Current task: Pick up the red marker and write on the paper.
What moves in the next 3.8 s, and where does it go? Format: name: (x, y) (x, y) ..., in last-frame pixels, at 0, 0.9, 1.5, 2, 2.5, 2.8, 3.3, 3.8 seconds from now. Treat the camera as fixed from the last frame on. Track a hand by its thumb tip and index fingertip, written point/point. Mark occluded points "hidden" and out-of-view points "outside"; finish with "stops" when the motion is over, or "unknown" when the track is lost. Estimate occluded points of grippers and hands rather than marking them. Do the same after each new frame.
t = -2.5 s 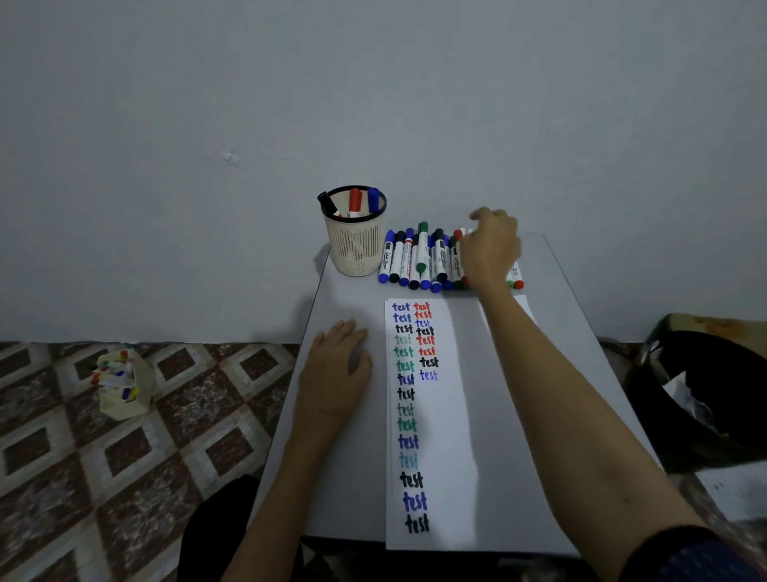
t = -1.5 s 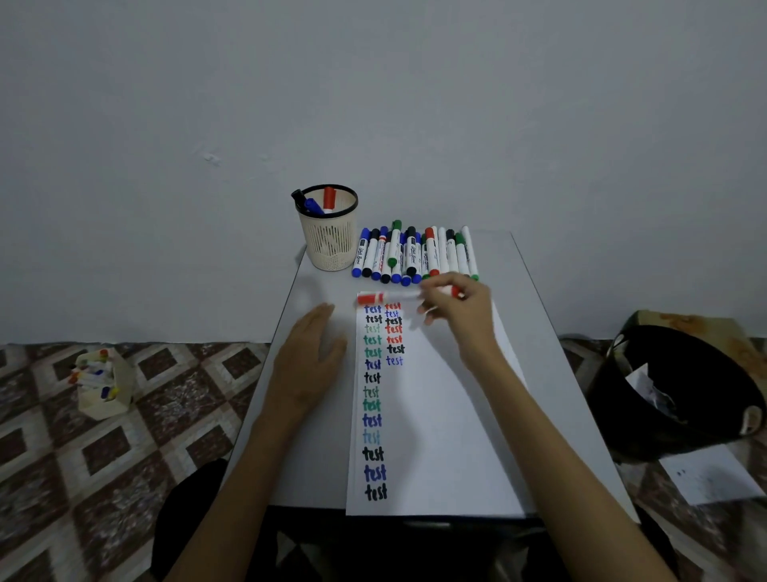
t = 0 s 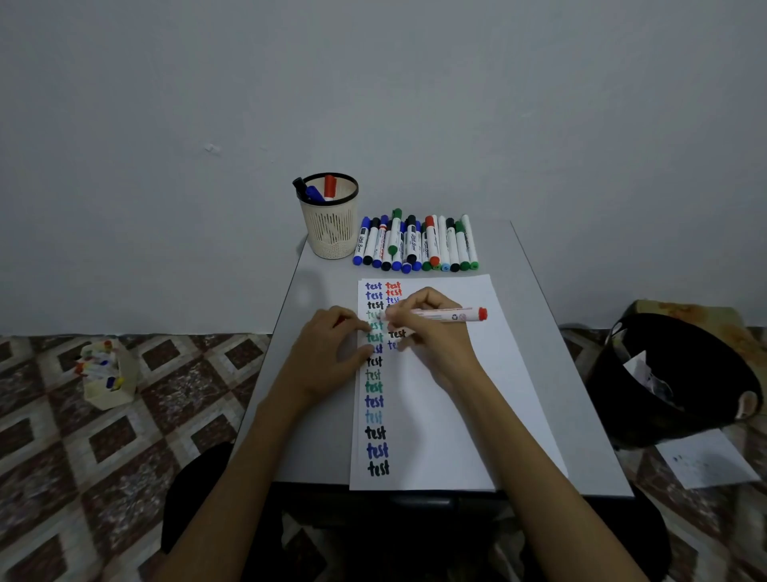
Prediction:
red whiteboard marker: (441, 316) (430, 320) (434, 317) (439, 318) (443, 316) (441, 312) (443, 311) (423, 321)
left hand: (374, 346)/(369, 328) (373, 346)/(366, 327) (373, 346)/(366, 328) (373, 347)/(366, 328) (373, 346)/(366, 328) (371, 346)/(364, 325) (357, 334)/(354, 312) (352, 335)/(356, 320)
right hand: (390, 312)/(401, 310) (389, 332)/(405, 333) (396, 332)/(411, 333) (403, 331)/(414, 332) (405, 328)/(417, 331) (404, 332)/(416, 331) (415, 303)/(412, 294) (403, 320)/(407, 318)

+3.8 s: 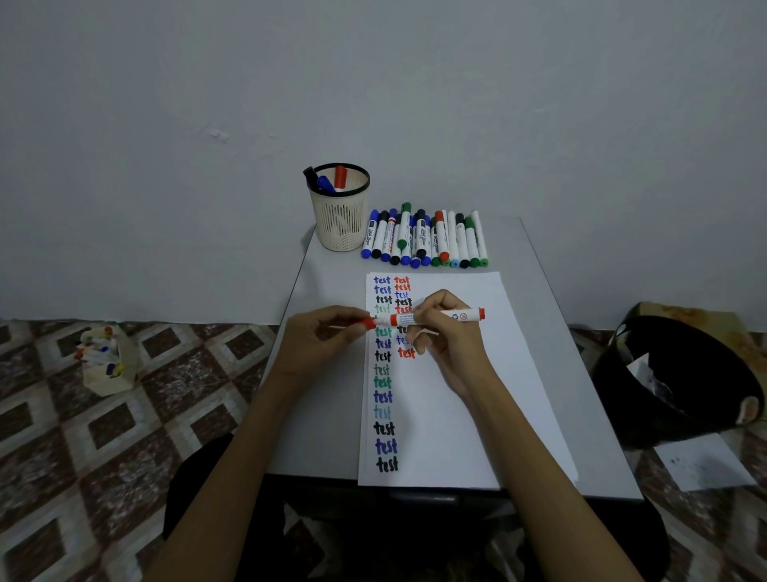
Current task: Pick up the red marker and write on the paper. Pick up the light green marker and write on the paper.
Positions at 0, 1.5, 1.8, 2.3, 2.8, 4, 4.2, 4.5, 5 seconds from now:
red whiteboard marker: (434, 317) (372, 310) (376, 261) (355, 118) (333, 193) stops
slim light green marker: (481, 239) (481, 239) (481, 239) (481, 239) (481, 239) (440, 290) (408, 306) (410, 316) (468, 314)
left hand: (362, 328)/(366, 313) (340, 309)/(338, 291) (359, 315)/(335, 272) (369, 320)/(353, 285) (369, 322)/(353, 284) (384, 319)/(356, 265) (384, 325)/(377, 301) (383, 333)/(383, 324) (383, 342)/(380, 321)
right hand: (413, 315)/(419, 313) (371, 314)/(382, 309) (377, 270)/(372, 256) (358, 129)/(378, 66) (387, 172)/(387, 146) (461, 280)/(451, 279) (423, 292)/(414, 294) (387, 314)/(385, 318) (433, 295)/(434, 294)

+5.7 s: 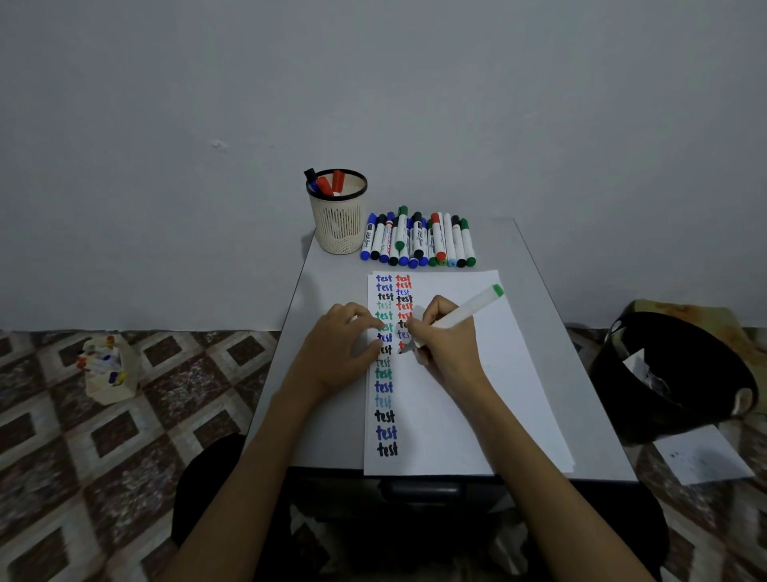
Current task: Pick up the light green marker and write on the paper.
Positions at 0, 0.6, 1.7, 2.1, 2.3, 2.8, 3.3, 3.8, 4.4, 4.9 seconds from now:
slim light green marker: (457, 316) (452, 319) (455, 319) (457, 319) (460, 318) (480, 320) (438, 316) (421, 319) (403, 304) (387, 220)
left hand: (383, 340)/(378, 325) (383, 341)/(377, 325) (383, 340)/(378, 325) (382, 341)/(377, 326) (382, 340)/(378, 325) (365, 322)/(367, 292) (352, 314)/(355, 300) (356, 322)/(360, 310) (349, 312)/(352, 299) (356, 311)/(341, 277)
right hand: (406, 324)/(422, 330) (407, 329)/(420, 330) (411, 328)/(427, 330) (413, 323)/(429, 330) (414, 323)/(432, 328) (426, 303)/(445, 314) (423, 315)/(429, 309) (402, 318)/(414, 315) (406, 294)/(399, 299) (401, 230)/(387, 212)

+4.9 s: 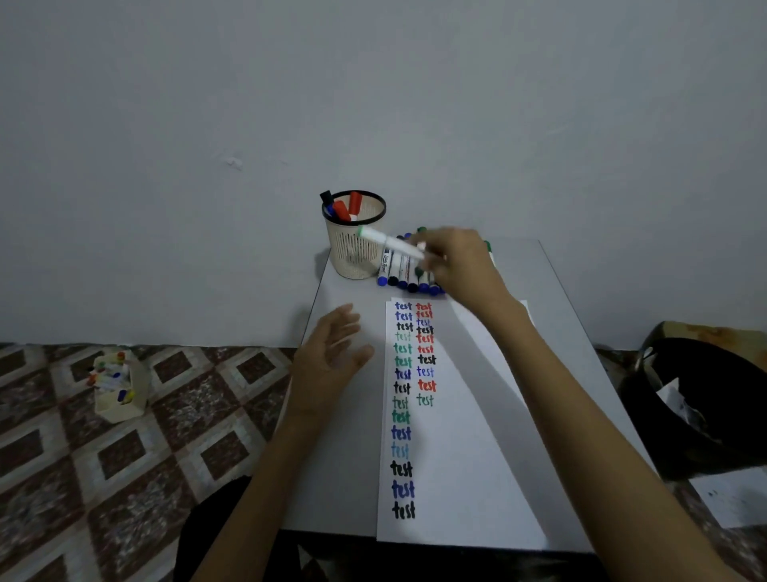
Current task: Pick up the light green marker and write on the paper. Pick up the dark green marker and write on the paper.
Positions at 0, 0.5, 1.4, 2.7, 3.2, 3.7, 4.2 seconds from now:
slim light green marker: (409, 250) (363, 175) (354, 213) stops
dark green marker: (492, 268) (492, 268) (492, 263) (425, 363) (421, 361) (426, 362) (432, 347)
left hand: (374, 347)/(358, 309) (390, 370)/(393, 346) (390, 366)/(390, 344) (406, 377)/(404, 358) (404, 374)/(397, 357) (403, 376)/(405, 355) (402, 372)/(401, 361)
right hand: (423, 259)/(407, 239) (358, 190)/(368, 181) (498, 262)/(488, 258) (400, 357)/(423, 354) (392, 350)/(421, 346) (395, 353)/(421, 350) (397, 340)/(414, 337)

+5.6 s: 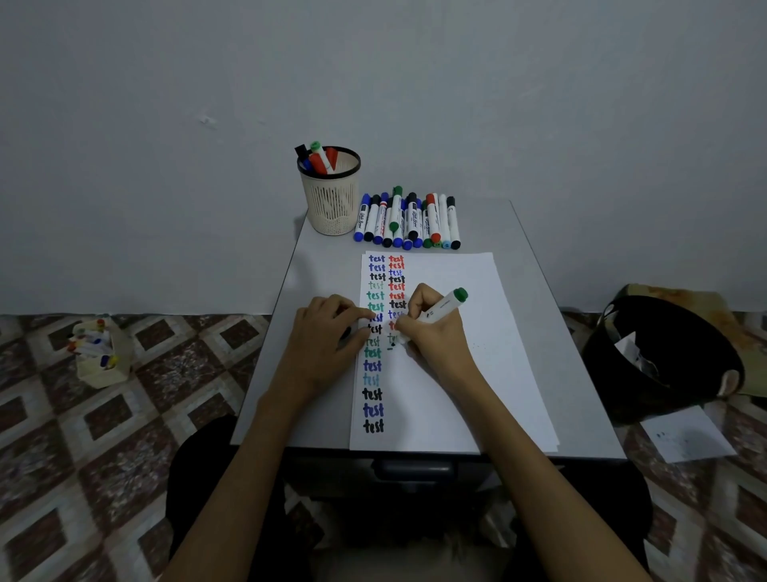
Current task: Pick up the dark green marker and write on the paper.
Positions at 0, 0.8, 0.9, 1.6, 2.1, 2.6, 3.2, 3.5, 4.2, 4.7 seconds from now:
dark green marker: (431, 316) (430, 318) (434, 317) (442, 315) (454, 310) (426, 308) (394, 316) (392, 320) (384, 248) (348, 99)
left hand: (369, 326)/(366, 313) (370, 326)/(365, 314) (371, 326)/(366, 314) (370, 326)/(367, 314) (352, 327)/(359, 313) (347, 315)/(354, 296) (348, 325)/(350, 304) (352, 327)/(352, 308) (356, 313)/(337, 282) (354, 311)/(342, 283)
right hand: (395, 321)/(414, 319) (394, 326)/(415, 326) (399, 324)/(419, 323) (407, 320)/(425, 320) (411, 301)/(433, 306) (414, 308)/(421, 303) (392, 316)/(397, 308) (388, 315)/(394, 318) (381, 249)/(372, 238) (352, 113)/(361, 47)

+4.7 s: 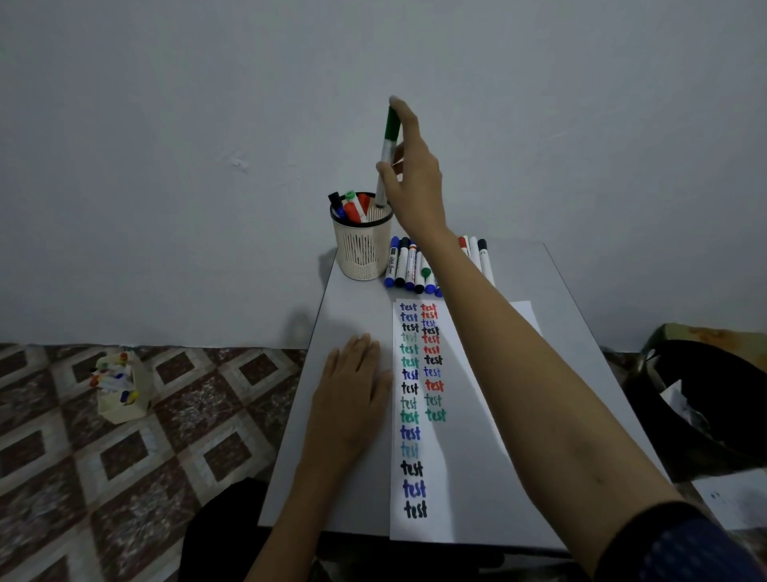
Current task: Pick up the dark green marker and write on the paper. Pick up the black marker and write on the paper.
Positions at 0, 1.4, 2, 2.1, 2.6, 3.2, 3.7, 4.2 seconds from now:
dark green marker: (388, 154) (379, 218) stops
black marker with white barrel: (487, 264) (501, 264) (460, 347) (445, 367) (443, 376) (502, 363) (501, 396) (490, 392)
left hand: (389, 369)/(375, 334) (391, 371)/(375, 332) (415, 378)/(397, 333) (420, 388)/(412, 352) (416, 393)/(412, 385) (401, 384)/(402, 370) (402, 388)/(402, 379) (403, 391)/(400, 380)
right hand: (390, 164)/(402, 102) (505, 266)/(507, 272) (472, 326)/(463, 332) (448, 344)/(446, 350) (414, 369)/(444, 366) (470, 345)/(474, 342) (442, 385)/(465, 394) (432, 397)/(455, 401)

